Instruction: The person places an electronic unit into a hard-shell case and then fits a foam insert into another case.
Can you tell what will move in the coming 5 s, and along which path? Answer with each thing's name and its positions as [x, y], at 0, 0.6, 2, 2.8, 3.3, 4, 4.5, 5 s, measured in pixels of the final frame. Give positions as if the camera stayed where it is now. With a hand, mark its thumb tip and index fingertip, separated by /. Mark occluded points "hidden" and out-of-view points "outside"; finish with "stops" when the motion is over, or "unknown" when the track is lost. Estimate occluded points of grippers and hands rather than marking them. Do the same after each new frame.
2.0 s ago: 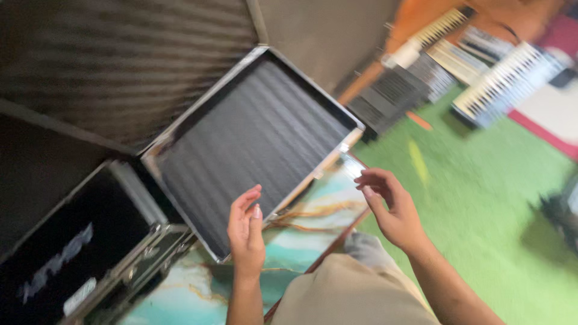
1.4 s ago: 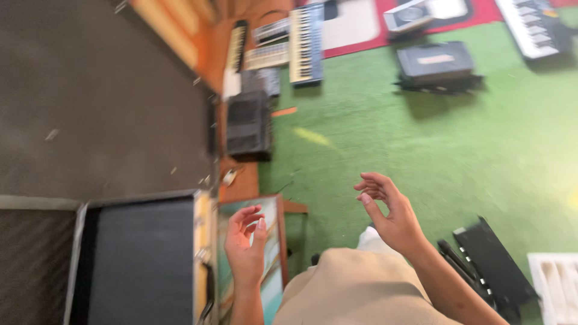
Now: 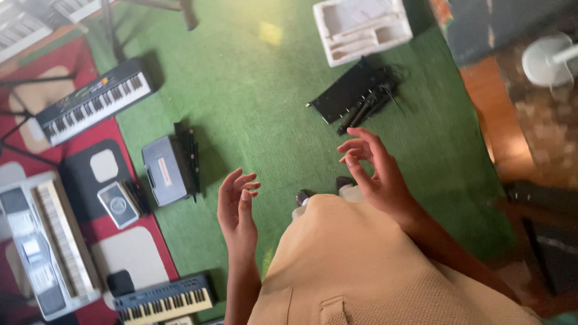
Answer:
left hand: [245, 191]/[239, 171] [326, 154]/[324, 128] [426, 133]/[423, 108] [400, 37]/[397, 18] outside outside [396, 6]/[375, 2] [342, 67]/[332, 68]
right hand: [348, 159]/[349, 132] [426, 179]/[443, 156] [534, 158]/[533, 141] [517, 53]/[511, 38] [506, 6]/outside outside outside [417, 22]/[414, 13]

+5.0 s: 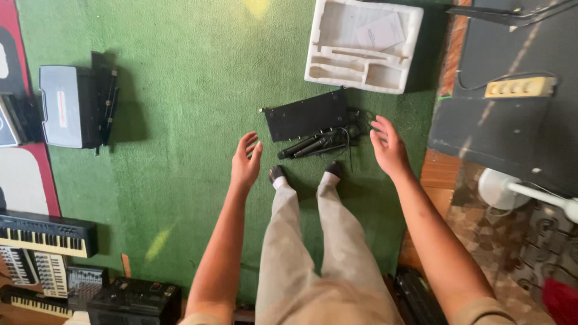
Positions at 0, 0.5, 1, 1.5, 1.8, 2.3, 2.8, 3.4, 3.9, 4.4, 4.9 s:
black rack-mount wireless microphone receiver: [307, 115] [307, 115] [307, 115] [306, 114] [305, 116] [305, 122] [306, 123] [329, 169] [352, 300] [361, 302] [373, 280]
left hand: [260, 144]/[253, 133] [271, 137]/[263, 130] [276, 132]/[266, 127] [277, 126]/[264, 125] [276, 127]/[265, 125] [267, 124]/[261, 127] [254, 131]/[249, 130] [214, 181]/[212, 157] [161, 324]/[158, 271] outside/[164, 288] outside/[147, 290]
right hand: [373, 133]/[378, 118] [349, 128]/[355, 116] [342, 120]/[351, 110] [340, 113]/[351, 104] [335, 116]/[346, 106] [342, 116]/[347, 114] [363, 122]/[368, 118] [448, 169]/[454, 161] [556, 310]/[550, 263] [556, 298]/[545, 248] outside/[567, 188]

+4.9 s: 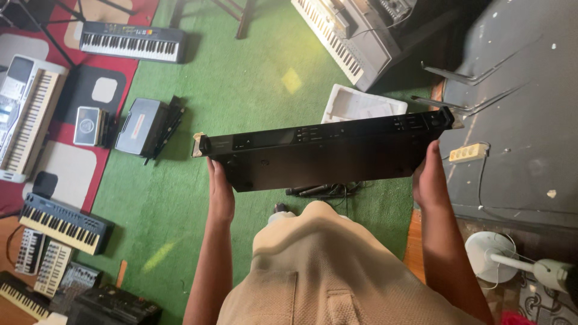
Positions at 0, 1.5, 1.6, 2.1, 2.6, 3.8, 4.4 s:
black rack-mount wireless microphone receiver: [323, 153] [115, 234] [102, 246] [56, 306] outside outside outside
left hand: [215, 166]/[211, 151] outside/[41, 322] outside outside outside outside outside
right hand: [435, 142]/[419, 130] [157, 150]/[170, 148] [132, 157]/[147, 155] [46, 205]/[63, 206] outside outside outside

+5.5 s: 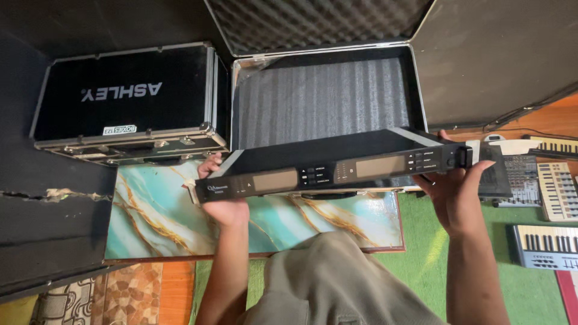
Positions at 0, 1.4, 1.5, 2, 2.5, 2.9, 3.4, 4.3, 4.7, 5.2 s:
black rack-mount wireless microphone receiver: [332, 162] [332, 148] [331, 144] [330, 134] [329, 147] [327, 149] [328, 147] stops
left hand: [197, 180]/[215, 171] [248, 148]/[235, 119] [252, 145]/[232, 117] [263, 137]/[244, 117] [268, 150]/[245, 130] [269, 151]/[246, 130] [281, 186]/[256, 145] [274, 173]/[268, 149] [274, 172]/[267, 148] [286, 173]/[276, 148]
right hand: [493, 163]/[443, 136] [422, 156]/[429, 135] [419, 151]/[427, 129] [403, 141]/[415, 120] [394, 152]/[409, 134] [394, 155]/[412, 137] [381, 180]/[389, 149] [390, 172]/[392, 152] [390, 171]/[393, 152] [374, 172]/[390, 149]

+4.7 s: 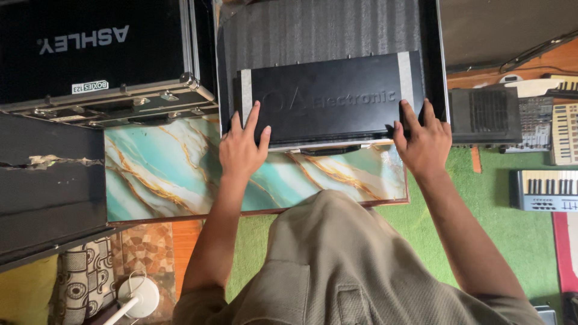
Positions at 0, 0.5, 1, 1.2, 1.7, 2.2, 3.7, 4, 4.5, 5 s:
left hand: [267, 129]/[257, 102] [281, 130]/[269, 101] [320, 117]/[312, 85] [293, 110]/[280, 78] [293, 110]/[279, 79] [293, 110]/[279, 79] [371, 179]/[379, 175] [444, 244]/[419, 250] outside outside
right hand: [398, 123]/[403, 101] [380, 125]/[400, 97] [341, 118]/[348, 84] [366, 107]/[382, 72] [367, 107]/[383, 73] [366, 107]/[382, 73] [467, 308]/[474, 299] outside outside outside

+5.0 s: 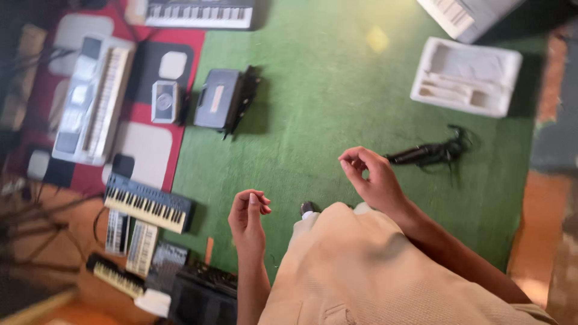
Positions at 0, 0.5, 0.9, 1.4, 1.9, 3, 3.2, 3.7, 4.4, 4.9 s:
left hand: [253, 197]/[261, 196] [284, 143]/[291, 148] [361, 142]/[365, 149] [465, 149]/[467, 153] [509, 148]/[511, 153] outside outside outside [447, 120]/[448, 115] [410, 136]/[409, 134]
right hand: [344, 164]/[344, 161] [389, 178]/[389, 175] [453, 211]/[453, 205] [570, 240]/[569, 235] outside outside outside outside [463, 160]/[477, 161] [429, 159]/[434, 159]

